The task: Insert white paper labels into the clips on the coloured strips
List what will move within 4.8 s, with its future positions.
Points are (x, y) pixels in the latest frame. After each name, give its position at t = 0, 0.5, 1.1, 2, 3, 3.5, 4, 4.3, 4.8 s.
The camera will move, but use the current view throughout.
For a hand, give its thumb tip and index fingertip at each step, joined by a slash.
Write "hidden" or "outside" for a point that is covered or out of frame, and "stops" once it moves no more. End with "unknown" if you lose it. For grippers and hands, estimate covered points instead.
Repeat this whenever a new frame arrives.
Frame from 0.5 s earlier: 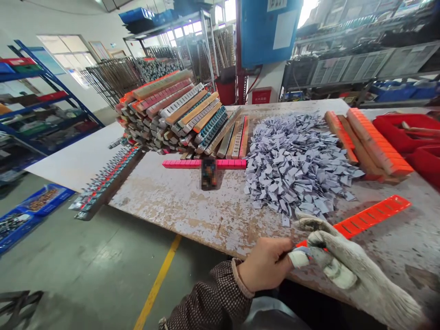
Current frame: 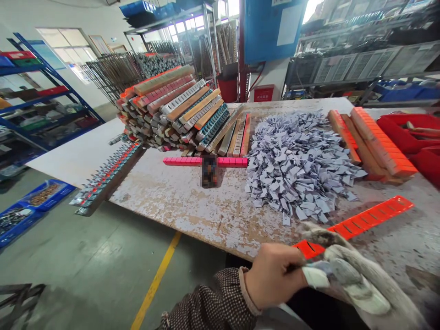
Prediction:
white paper label: (319, 267) (310, 269) (301, 258) (298, 258) hidden hidden hidden (299, 258) (299, 259)
white paper label: hidden hidden hidden hidden (307, 252) (337, 289) (322, 277) (324, 250) (309, 252)
left hand: (333, 283)/(294, 282) (305, 294)/(288, 261) (299, 277)/(287, 258) (260, 213)/(257, 205) (312, 261)/(296, 260) (357, 317)/(307, 299) (329, 290)/(306, 292) (309, 282)/(292, 251) (301, 279)/(292, 255)

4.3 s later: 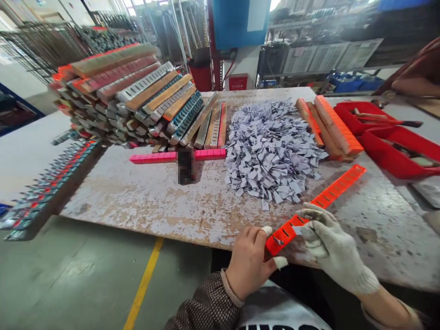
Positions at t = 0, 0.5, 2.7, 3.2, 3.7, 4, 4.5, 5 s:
orange slotted strip: (316, 206) (316, 206) (321, 206) (319, 208) (320, 204) (318, 204) (315, 206) (304, 216)
white paper label: (278, 241) (278, 242) hidden hidden hidden (277, 242) (278, 243) (266, 251)
white paper label: (298, 230) (286, 234) hidden hidden hidden (287, 232) (287, 234) (276, 242)
white paper label: hidden hidden (302, 241) (311, 249) (309, 234) (298, 227) (294, 227) (285, 235)
left hand: (287, 262)/(272, 236) (281, 259)/(272, 239) (307, 252)/(284, 258) (322, 265)/(288, 267) (299, 264)/(281, 244) (280, 257)/(273, 238) (283, 261)/(273, 242) (270, 198)/(269, 193)
right hand: (306, 229)/(301, 228) (287, 233)/(288, 232) unknown

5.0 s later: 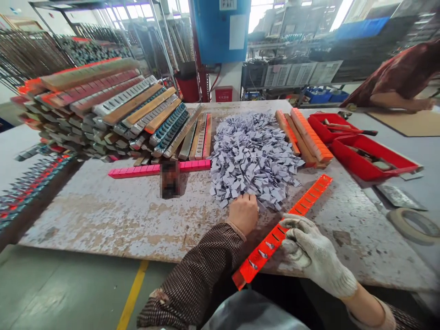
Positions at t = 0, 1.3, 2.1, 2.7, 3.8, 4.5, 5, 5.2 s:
white paper label: hidden (294, 268) (279, 238) hidden (277, 239) (278, 236) (277, 238) (273, 241)
white paper label: hidden hidden hidden (261, 214) (287, 265) (285, 231) (282, 231) (280, 235)
white paper label: hidden hidden hidden hidden hidden hidden (263, 208) (271, 223)
left hand: (255, 208)/(254, 203) (300, 281)/(270, 287) (253, 217)/(256, 209) (258, 217)/(250, 214) (290, 265)/(263, 276) (263, 213)/(257, 205) (260, 212)/(260, 209) (274, 228)/(267, 225)
right hand: (287, 241)/(288, 243) (303, 261)/(290, 251) (282, 233)/(277, 232) (277, 234)/(277, 225) (305, 254)/(293, 250) (289, 227)/(286, 227) (281, 226)/(280, 228) (282, 231)/(283, 229)

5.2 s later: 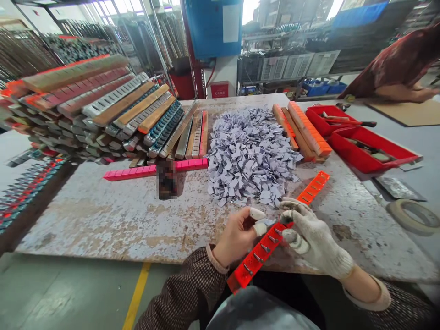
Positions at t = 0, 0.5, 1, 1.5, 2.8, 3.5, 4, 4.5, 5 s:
white paper label: (247, 270) hidden hidden hidden (235, 275) (236, 275) (237, 277) hidden hidden
white paper label: (258, 258) (258, 258) (258, 258) (258, 258) (246, 264) (247, 264) (248, 265) hidden hidden
white paper label: (265, 248) (265, 248) (265, 247) (264, 247) (254, 253) (255, 253) (257, 255) hidden hidden
white paper label: (272, 239) (272, 239) (272, 240) (272, 238) (263, 245) (263, 245) (265, 246) hidden hidden
white paper label: (279, 233) (279, 233) (279, 233) (278, 231) (270, 236) stops
white paper label: (269, 221) (291, 258) (292, 257) (294, 224) (277, 229) (277, 229) (279, 231) hidden hidden
white paper label: hidden hidden hidden hidden hidden (255, 201) (273, 212) (300, 267) (291, 255)
left hand: (272, 227)/(265, 223) (288, 263)/(266, 272) (288, 262)/(267, 275) (285, 266)/(269, 242) (262, 198)/(268, 194) (251, 204)/(249, 201) (266, 226)/(268, 214) (314, 288)/(275, 285) (287, 261)/(274, 271)
right hand: (280, 228)/(281, 226) (299, 247)/(287, 234) (306, 254)/(298, 242) (304, 218)/(294, 215) (303, 222)/(297, 218) (277, 204)/(278, 203) (282, 201)/(275, 205) unknown

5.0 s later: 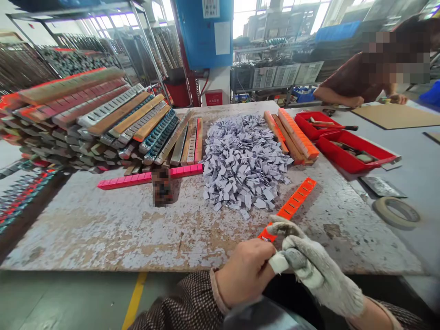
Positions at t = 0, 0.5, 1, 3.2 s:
white paper label: (284, 255) (279, 225) (277, 226) hidden
white paper label: hidden hidden (249, 205) (289, 258)
left hand: (280, 261)/(269, 273) (250, 200)/(253, 200) (245, 210)/(246, 209) (294, 270)/(275, 272)
right hand: (289, 241)/(282, 237) (285, 224)/(276, 217) (278, 219)/(272, 219) unknown

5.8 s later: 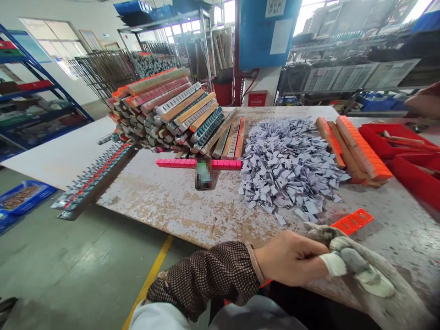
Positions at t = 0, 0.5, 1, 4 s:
white paper label: (335, 254) (333, 255) (339, 234) hidden
left hand: (364, 289)/(316, 279) (321, 263)/(309, 266) (305, 265)/(295, 250) (310, 251)/(298, 252)

